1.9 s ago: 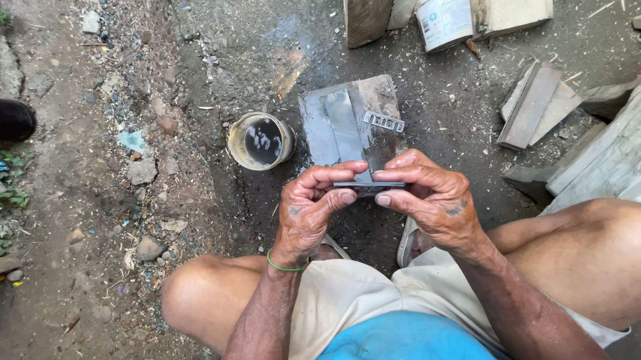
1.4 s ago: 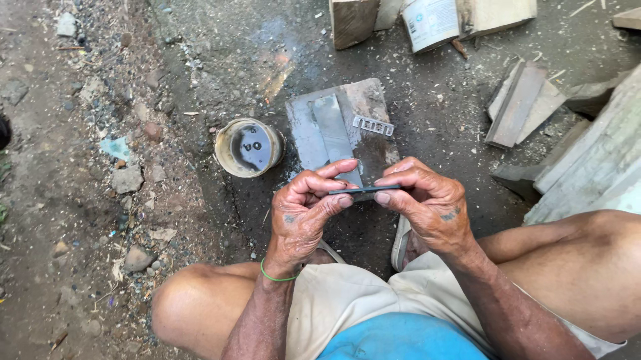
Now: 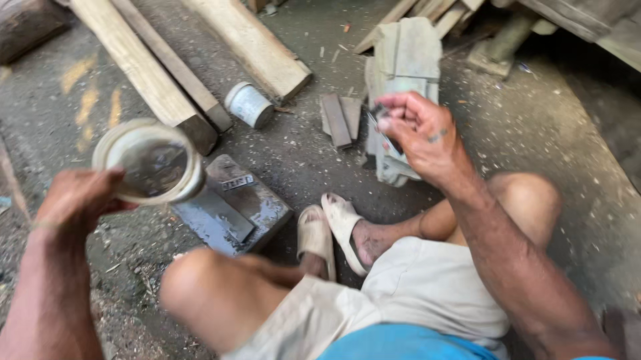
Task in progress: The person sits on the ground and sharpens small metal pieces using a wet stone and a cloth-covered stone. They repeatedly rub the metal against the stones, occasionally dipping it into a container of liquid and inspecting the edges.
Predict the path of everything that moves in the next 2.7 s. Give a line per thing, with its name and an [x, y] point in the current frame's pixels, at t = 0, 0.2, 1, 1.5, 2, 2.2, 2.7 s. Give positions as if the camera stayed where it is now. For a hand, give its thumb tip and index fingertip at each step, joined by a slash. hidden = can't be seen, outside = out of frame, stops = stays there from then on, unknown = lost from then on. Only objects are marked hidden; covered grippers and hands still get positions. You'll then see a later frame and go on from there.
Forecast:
small flat metal blade: [380, 112] [358, 121] [376, 120] [382, 119] hidden hidden hidden
round open plastic water container: [148, 163] [233, 153] [320, 153] [304, 174] [290, 170] [289, 147] hidden
left hand: [116, 178]/[121, 190] [211, 144]/[206, 159] [307, 146]/[304, 148] [280, 177]/[285, 170] [279, 168]/[271, 159] [236, 130]/[224, 122] [319, 89]/[311, 78]
right hand: [377, 123]/[375, 102] [373, 120]/[364, 102] [317, 165]/[318, 166] [377, 108]/[380, 106] [381, 136]/[374, 122] [381, 146]/[376, 133] [390, 133]/[383, 121]

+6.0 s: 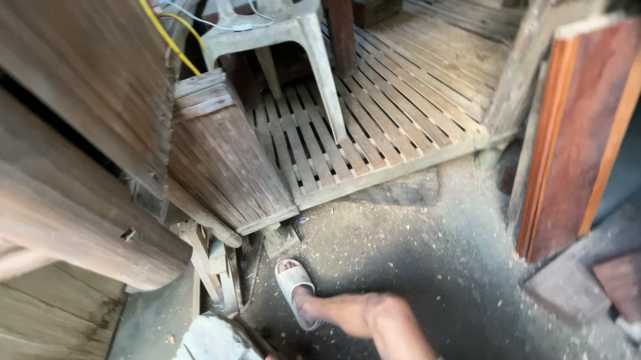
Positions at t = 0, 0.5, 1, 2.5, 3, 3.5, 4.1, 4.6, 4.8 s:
left hand: [304, 325]/[287, 327] [276, 337]/[262, 339] [280, 333]/[270, 335] outside outside outside outside outside outside
right hand: [298, 305]/[316, 319] [298, 306]/[321, 319] [257, 337]/[289, 340] outside outside outside outside outside outside

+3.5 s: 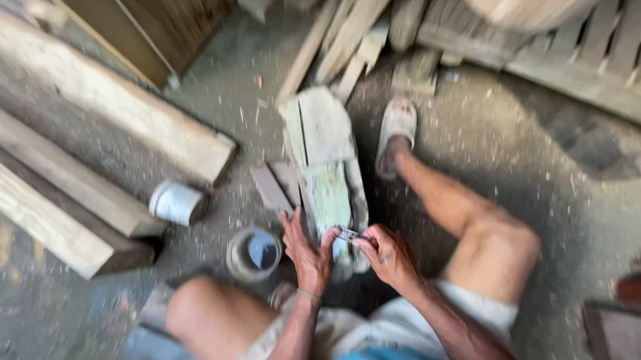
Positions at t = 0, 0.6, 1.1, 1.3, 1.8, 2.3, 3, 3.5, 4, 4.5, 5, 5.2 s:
small flat metal blade: [348, 235] [354, 243] [345, 258] [344, 260] [332, 180] [334, 210] [329, 162] [328, 207] [335, 244] [340, 253] [340, 243] [337, 206]
left hand: [335, 211]/[291, 190] [335, 241]/[339, 233] [323, 256]/[340, 267] [322, 255]/[335, 267] [331, 231]/[328, 235] [314, 207]/[323, 219] [314, 179]/[322, 191] [321, 203]/[322, 213] [318, 224]/[326, 234] [320, 230]/[327, 237] [325, 228]/[332, 238] [331, 203]/[323, 204]
right hand: [350, 221]/[364, 221] [366, 235]/[366, 251] [364, 265]/[363, 270] [363, 271]/[365, 263] [352, 207]/[350, 207] [352, 211]/[351, 209] [349, 188]/[346, 189] [348, 207]/[349, 209] [349, 237]/[348, 238] [353, 241]/[352, 242] [355, 239]/[352, 236] [351, 201]/[351, 199]

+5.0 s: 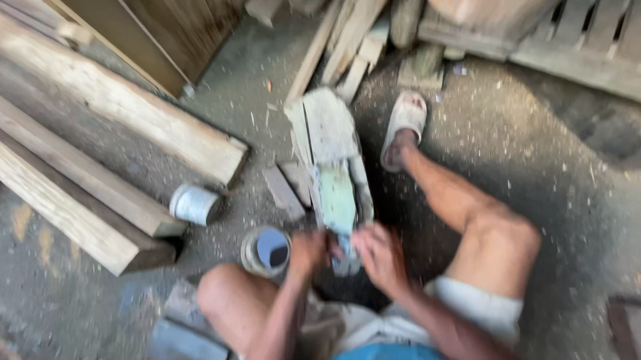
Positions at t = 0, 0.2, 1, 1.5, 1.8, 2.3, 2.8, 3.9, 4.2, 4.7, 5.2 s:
small flat metal blade: [342, 238] [339, 202] [351, 218] [346, 184] [352, 236] [354, 233] hidden [371, 287] [358, 275] [341, 240] [346, 250]
left hand: [327, 224]/[334, 234] [333, 199]/[326, 201] [341, 186]/[301, 174] [335, 176]/[293, 166] [344, 208]/[303, 194] [345, 209]/[301, 195] [337, 201]/[293, 192] [352, 283]/[352, 266] [333, 269]/[343, 267] [319, 231]/[329, 244] [335, 235]/[333, 236]
right hand: [355, 233]/[353, 230] [353, 197]/[353, 195] [352, 213]/[363, 219] [354, 202]/[365, 205] [351, 235]/[364, 237] [359, 228]/[368, 231] [355, 224]/[366, 227] [398, 279]/[387, 277] [386, 265]/[374, 273] [361, 262]/[363, 250] [359, 244]/[354, 239]

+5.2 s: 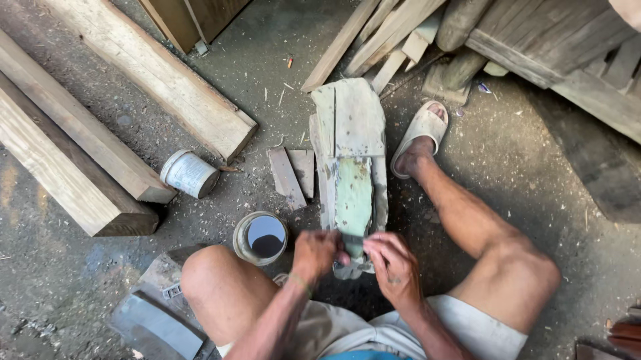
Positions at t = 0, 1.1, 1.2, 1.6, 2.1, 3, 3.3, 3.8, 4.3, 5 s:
small flat metal blade: [353, 242] [346, 198] [354, 230] [348, 227] [355, 233] [345, 245] [348, 193] [351, 174] [354, 195] [350, 194]
left hand: [340, 225]/[337, 225] [336, 207]/[337, 213] [338, 221]/[340, 223] [339, 209]/[339, 217] [341, 210]/[342, 210] [330, 202]/[330, 207] [334, 195]/[332, 194] [333, 143]/[323, 163] [346, 182]/[307, 168] [347, 185]/[298, 172]
right hand: [371, 238]/[366, 232] [362, 209]/[360, 207] [367, 220]/[363, 217] [365, 218]/[362, 216] [372, 218]/[367, 213] [367, 218]/[363, 214] [367, 187]/[366, 185] [370, 176]/[370, 177] [365, 209]/[375, 213] [364, 202]/[366, 206]

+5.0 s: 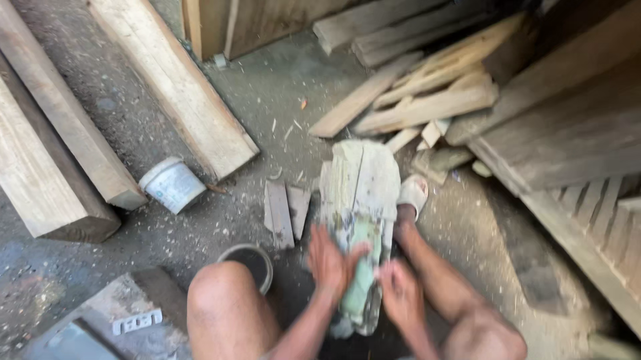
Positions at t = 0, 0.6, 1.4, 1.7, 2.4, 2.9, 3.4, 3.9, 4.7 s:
small flat metal blade: [371, 260] [382, 278] [382, 274] [386, 226] [389, 266] [396, 224] [391, 222] [398, 334] [375, 239]
left hand: [374, 252]/[322, 225] [386, 258]/[335, 227] [384, 245]/[335, 215] [385, 231]/[336, 204] [389, 242]/[340, 212] [383, 227]/[339, 197] [393, 232]/[344, 202] [396, 331]/[391, 303] [353, 259]/[347, 264]
right hand: [382, 271]/[382, 274] [387, 285]/[394, 288] [390, 273]/[399, 280] [392, 260]/[399, 265] [396, 267]/[404, 273] [403, 250]/[410, 254] [390, 248]/[397, 256] [419, 333]/[410, 325] [401, 270]/[398, 269]

